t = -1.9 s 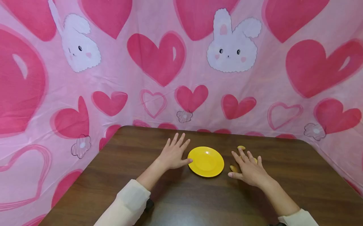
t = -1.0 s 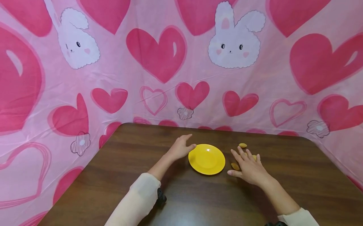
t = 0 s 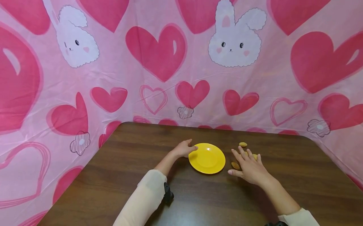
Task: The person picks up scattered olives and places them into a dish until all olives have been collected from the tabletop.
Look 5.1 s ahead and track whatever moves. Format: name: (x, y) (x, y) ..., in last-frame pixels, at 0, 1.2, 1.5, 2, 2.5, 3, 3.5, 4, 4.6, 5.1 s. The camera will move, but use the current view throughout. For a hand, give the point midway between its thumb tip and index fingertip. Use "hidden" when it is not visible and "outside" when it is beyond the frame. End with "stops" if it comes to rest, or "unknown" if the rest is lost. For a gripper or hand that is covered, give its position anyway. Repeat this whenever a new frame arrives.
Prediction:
yellow-green olive: (243, 144) (243, 144) (243, 144) (243, 144) (242, 144) (242, 144) (241, 143) (235, 141) (228, 142) (221, 143)
left hand: (195, 145) (193, 153) stops
right hand: (231, 162) (247, 141) (250, 141) (246, 142) (246, 145) (245, 146) (244, 145) (237, 142) (231, 144) (224, 144)

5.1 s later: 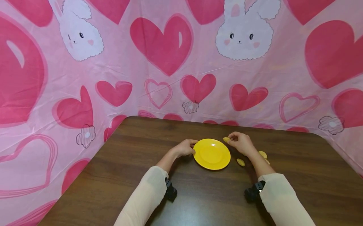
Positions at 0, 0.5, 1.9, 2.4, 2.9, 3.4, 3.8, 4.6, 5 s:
yellow-green olive: (227, 139) (220, 140) (213, 145) stops
right hand: (229, 141) (222, 142) (215, 146) (221, 145) (233, 145) (244, 146) (252, 147) (267, 155) (267, 157)

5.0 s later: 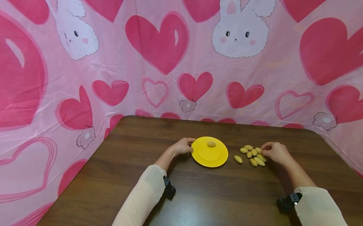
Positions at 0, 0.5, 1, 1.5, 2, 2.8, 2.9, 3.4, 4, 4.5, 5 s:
yellow-green olive: (259, 150) (259, 150) (259, 148) (256, 144) (253, 141) (238, 140) (236, 140) (225, 140) (215, 141) (209, 145) (206, 144)
right hand: (264, 153) (263, 153) (263, 151) (260, 147) (257, 144) (242, 143) (240, 143) (228, 142) (218, 144) (210, 147) (208, 146)

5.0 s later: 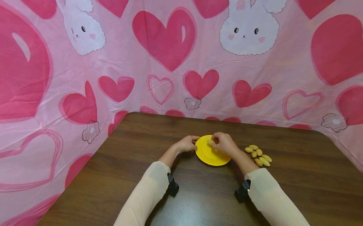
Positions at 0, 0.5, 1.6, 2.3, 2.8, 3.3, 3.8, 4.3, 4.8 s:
right hand: (212, 145) (211, 146) (220, 143) (232, 144) (240, 146) (247, 153) (246, 159) stops

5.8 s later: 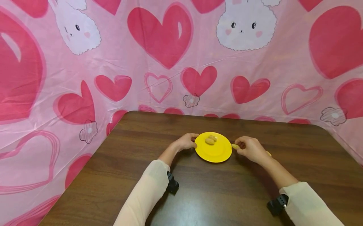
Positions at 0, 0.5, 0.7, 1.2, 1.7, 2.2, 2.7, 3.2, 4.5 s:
yellow-green olive: (235, 147) (231, 145) (229, 144) (225, 143) (221, 141) stops
right hand: (238, 149) (231, 146) (229, 145) (226, 143) (223, 142) (222, 143) (221, 143) (223, 143) (248, 136)

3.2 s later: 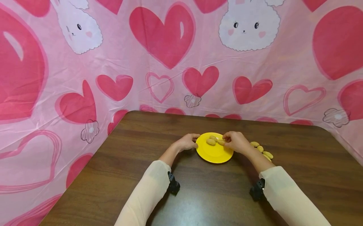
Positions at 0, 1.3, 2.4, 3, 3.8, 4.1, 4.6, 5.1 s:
yellow-green olive: (255, 144) (255, 144) (255, 144) (254, 143) (252, 138) (248, 138) (238, 138) (225, 144)
right hand: (224, 143) (250, 137) (258, 146) (257, 146) (257, 141) (253, 140) (241, 140) (229, 145)

